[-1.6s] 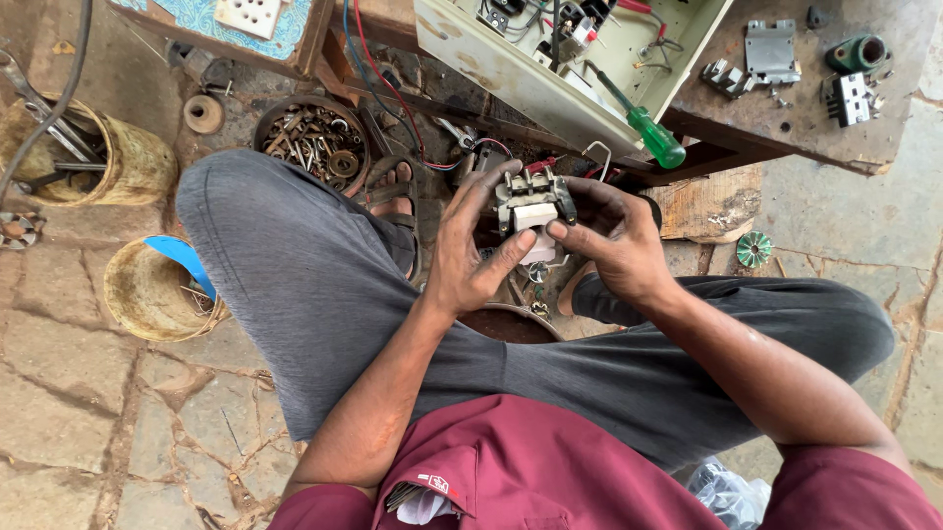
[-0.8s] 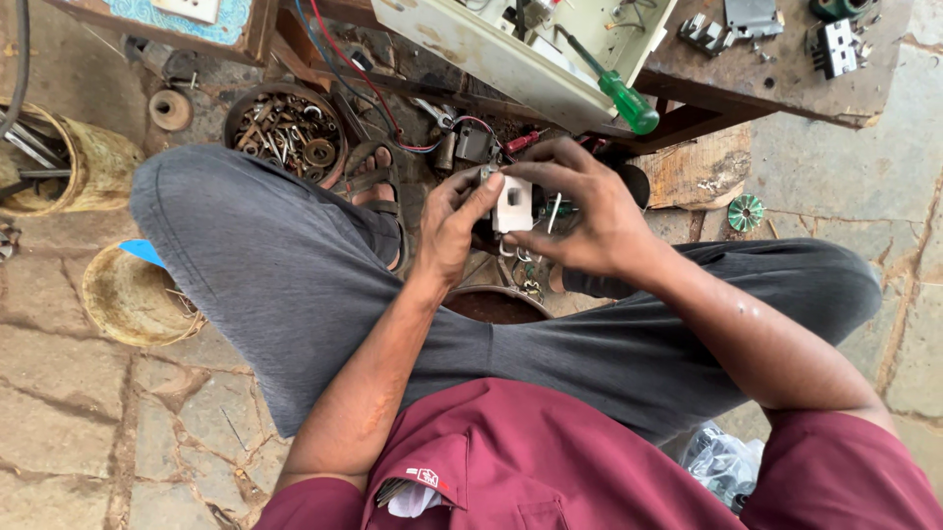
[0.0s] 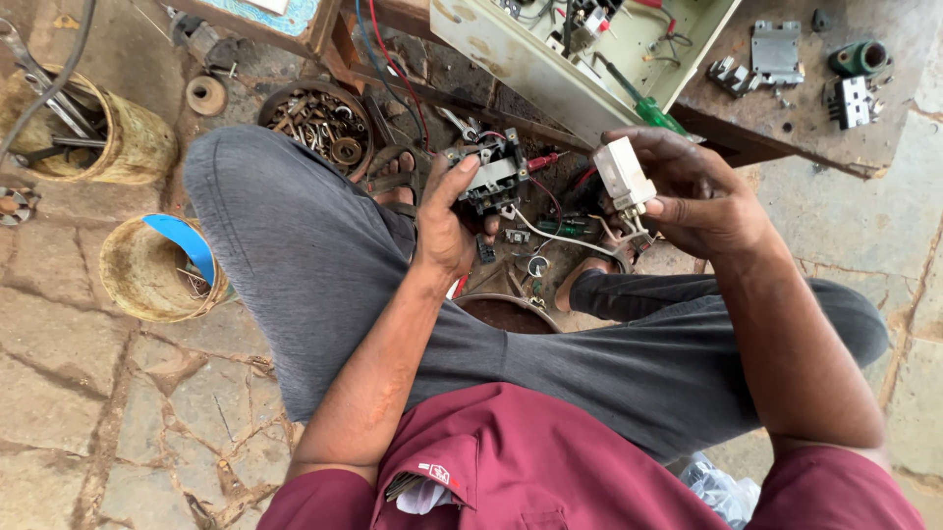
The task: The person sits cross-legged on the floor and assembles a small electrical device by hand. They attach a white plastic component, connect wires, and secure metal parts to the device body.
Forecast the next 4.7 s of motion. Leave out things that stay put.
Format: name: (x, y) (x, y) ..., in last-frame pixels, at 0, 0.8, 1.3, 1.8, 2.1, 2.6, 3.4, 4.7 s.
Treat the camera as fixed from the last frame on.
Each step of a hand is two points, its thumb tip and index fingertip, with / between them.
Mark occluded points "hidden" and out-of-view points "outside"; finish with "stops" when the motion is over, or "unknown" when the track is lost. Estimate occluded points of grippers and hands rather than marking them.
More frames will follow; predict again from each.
black and grey contactor body: (489, 174) (471, 145) (525, 175) (528, 190) (510, 187) (468, 147) (549, 195) (566, 219)
white plastic coil with wires: (623, 174) (640, 156) (629, 173) (633, 175) (660, 171) (678, 197) (630, 194) (591, 186)
left hand: (468, 159)/(482, 158) (453, 193)/(443, 99) (556, 245)/(498, 122) (571, 251)/(508, 148) (553, 246)/(488, 138) (400, 177)/(440, 114) (503, 189)/(538, 162) (511, 213)/(546, 177)
right hand: (654, 209)/(619, 138) (653, 166)/(637, 122) (632, 197)/(644, 135) (632, 204)/(657, 141) (675, 183)/(694, 125) (738, 242)/(697, 166) (631, 207)/(619, 178) (603, 210)/(608, 188)

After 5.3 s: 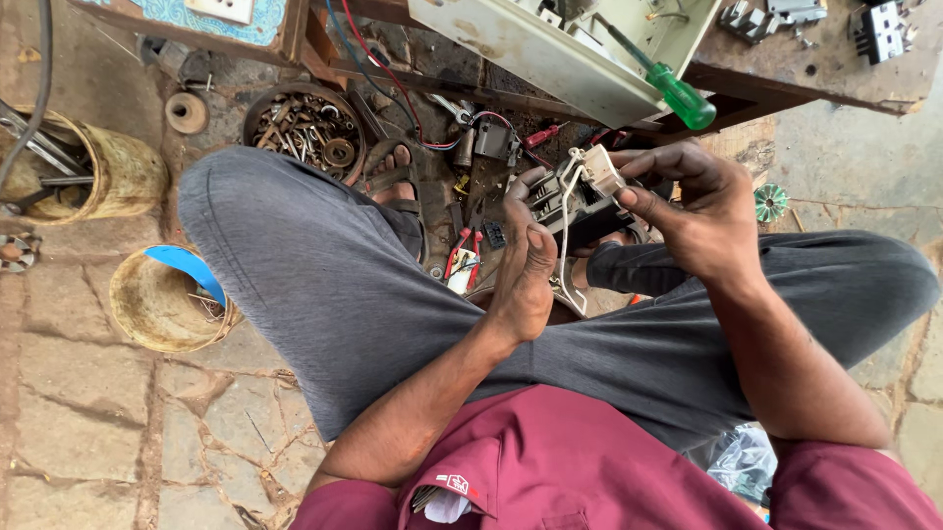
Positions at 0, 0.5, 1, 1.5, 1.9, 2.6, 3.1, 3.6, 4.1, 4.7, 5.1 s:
black and grey contactor body: (567, 211) (583, 205) (628, 253) (660, 250) (638, 258) (552, 260) (557, 232) (582, 212) (598, 250) (593, 230) (577, 196)
white plastic coil with wires: (603, 171) (609, 159) (683, 187) (681, 155) (699, 274) (586, 283) (570, 246) (583, 234) (600, 292) (604, 257) (589, 198)
left hand: (531, 236)/(538, 170) (536, 241)/(548, 157) (511, 249)/(628, 211) (484, 193)/(689, 227) (496, 228)/(646, 190) (586, 303)/(561, 189) (561, 271)/(521, 147) (562, 261)/(571, 158) (578, 292)/(574, 204) (577, 268)/(561, 194) (589, 223)/(564, 174)
right hand: (622, 193)/(628, 171) (626, 195)/(636, 160) (706, 231)/(740, 177) (644, 205)/(686, 116) (691, 328)/(689, 219) (608, 352)/(600, 288) (583, 276)/(558, 176) (579, 256)/(604, 168) (599, 281)/(642, 233) (602, 268)/(637, 195) (603, 178)/(591, 169)

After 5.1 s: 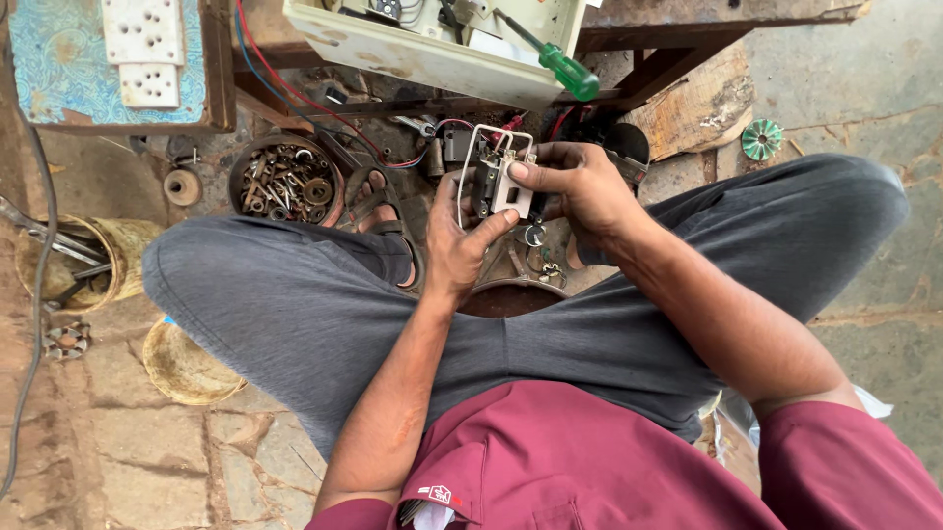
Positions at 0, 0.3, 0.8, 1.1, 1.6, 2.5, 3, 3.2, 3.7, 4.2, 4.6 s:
black and grey contactor body: (501, 191) (501, 192) (489, 196) (496, 190) (495, 194) (478, 186) (471, 185) (468, 185) stops
white plastic coil with wires: (513, 190) (509, 194) (498, 194) (498, 189) (496, 191) (489, 181) (488, 177) (485, 179) stops
left hand: (513, 215)/(486, 173) (505, 218)/(487, 173) (493, 216)/(482, 172) (491, 214)/(480, 173) (493, 210)/(480, 175) (488, 207)/(466, 170) (488, 205)/(465, 177) (484, 204)/(461, 176) stops
right hand: (516, 169)/(514, 160) (514, 173)/(517, 170) (531, 176)/(535, 164) outside (599, 2)/outside (515, 183)/(508, 167) (504, 198)/(486, 172) (497, 184)/(486, 174) (506, 221)/(465, 183) (507, 216)/(486, 182) (497, 211)/(503, 194)

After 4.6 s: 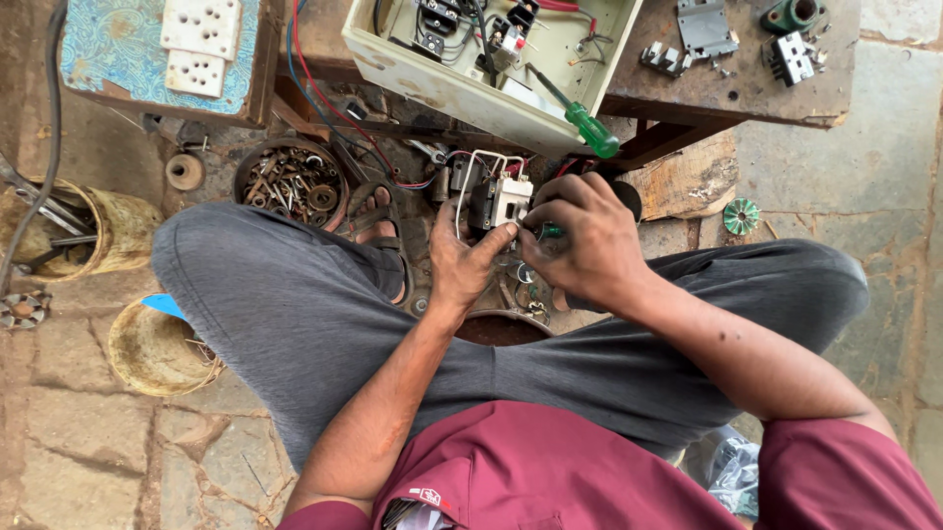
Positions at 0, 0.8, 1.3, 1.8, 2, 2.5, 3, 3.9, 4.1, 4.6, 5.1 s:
black and grey contactor body: (497, 203) (499, 205) (500, 204) (505, 204) (505, 204) (504, 204) (515, 211) (526, 215) (521, 213) (513, 202) (503, 203)
white plastic coil with wires: (511, 202) (517, 204) (517, 199) (523, 199) (522, 200) (519, 200) (526, 207) (530, 212) (524, 209) (517, 197) (516, 201)
grey E-shaped metal core: (663, 59) (663, 59) (663, 59) (663, 59) (663, 59) (663, 59) (663, 59) (663, 59) (689, 51) (676, 152) (554, 195)
green-handled screwdriver: (582, 119) (582, 119) (582, 119) (582, 119) (582, 119) (582, 119) (582, 119) (582, 119) (582, 119) (587, 116) (553, 82)
right hand: (528, 237)/(536, 224) (530, 239)/(531, 213) (534, 227)/(519, 200) (533, 229)/(526, 201) (531, 221)/(535, 198) (528, 219)/(533, 201) (528, 219)/(528, 155) (674, 69)/(695, 42) (679, 57)/(697, 37) (680, 141)/(694, 116) (560, 210)/(556, 150)

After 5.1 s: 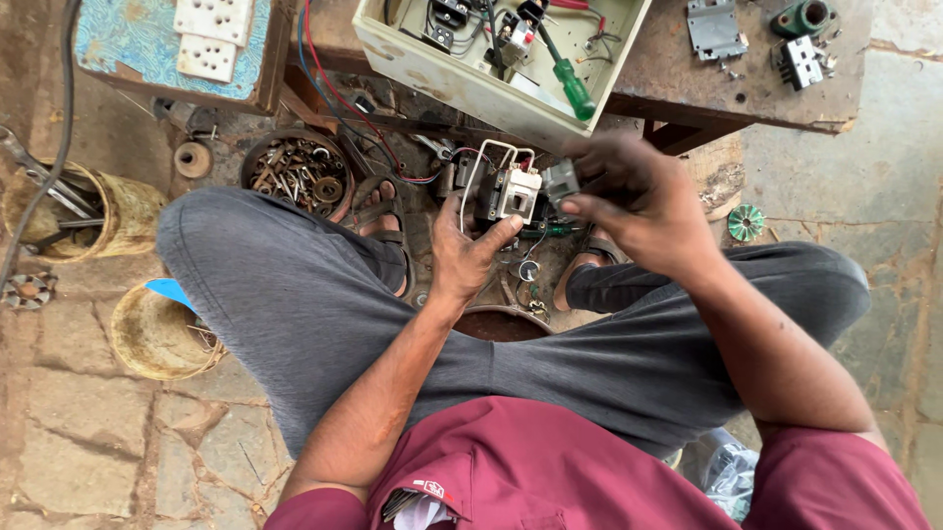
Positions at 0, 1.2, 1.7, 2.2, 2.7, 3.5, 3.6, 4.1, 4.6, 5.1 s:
black and grey contactor body: (507, 196) (504, 196) (499, 194) (497, 196) (496, 199) (525, 238) (526, 248) (521, 264) stops
white plastic coil with wires: (520, 194) (524, 185) (520, 182) (521, 183) (518, 187) (543, 256) (545, 275) (524, 298) stops
grey E-shaped metal core: (561, 183) (511, 198) (503, 200) (503, 203) (506, 213) (541, 278) hidden hidden hidden hidden
left hand: (518, 218)/(495, 187) (521, 221)/(498, 194) (514, 217)/(495, 193) (514, 218)/(491, 190) (512, 227)/(480, 183) (530, 288)/(495, 191) (521, 290)/(497, 198) (498, 303)/(501, 224) (491, 316)/(508, 235) (510, 309)/(505, 236)
right hand: (564, 202)/(562, 142) (541, 214)/(525, 192) (532, 222)/(517, 197) (529, 226)/(513, 195) (525, 227)/(532, 176) (546, 287)/(545, 177) (554, 291)/(550, 193) (557, 298)/(539, 230) (562, 302)/(543, 250) (562, 288)/(548, 225)

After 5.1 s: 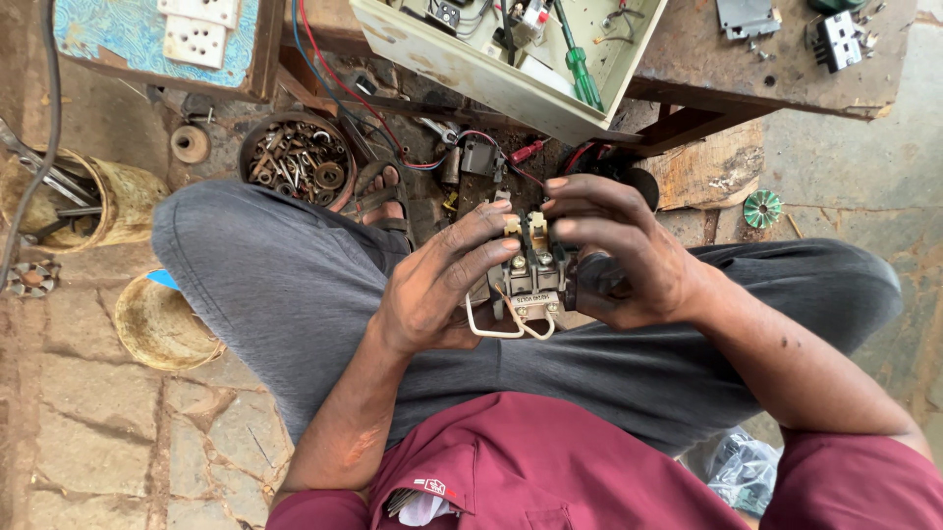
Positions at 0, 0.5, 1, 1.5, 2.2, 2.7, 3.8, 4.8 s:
black and grey contactor body: (532, 268) (532, 264) (532, 254) (531, 252) (558, 267) (540, 281) (505, 202) (502, 216)
white plastic coil with wires: (535, 305) (538, 312) (537, 298) (534, 303) hidden hidden (520, 197) (515, 214)
left hand: (517, 313)/(513, 240) (518, 312)/(491, 266) (530, 309)/(498, 248) (527, 288)/(502, 252) (557, 322)/(566, 313) (502, 282)/(520, 243) (478, 273)/(484, 218) (495, 238)/(495, 207)
right hand: (571, 291)/(559, 229) (563, 282)/(564, 246) (565, 263)/(563, 217) (561, 270)/(563, 221) (590, 261)/(580, 230) (585, 263)/(557, 253) (535, 256)/(535, 199) (518, 265)/(524, 219)

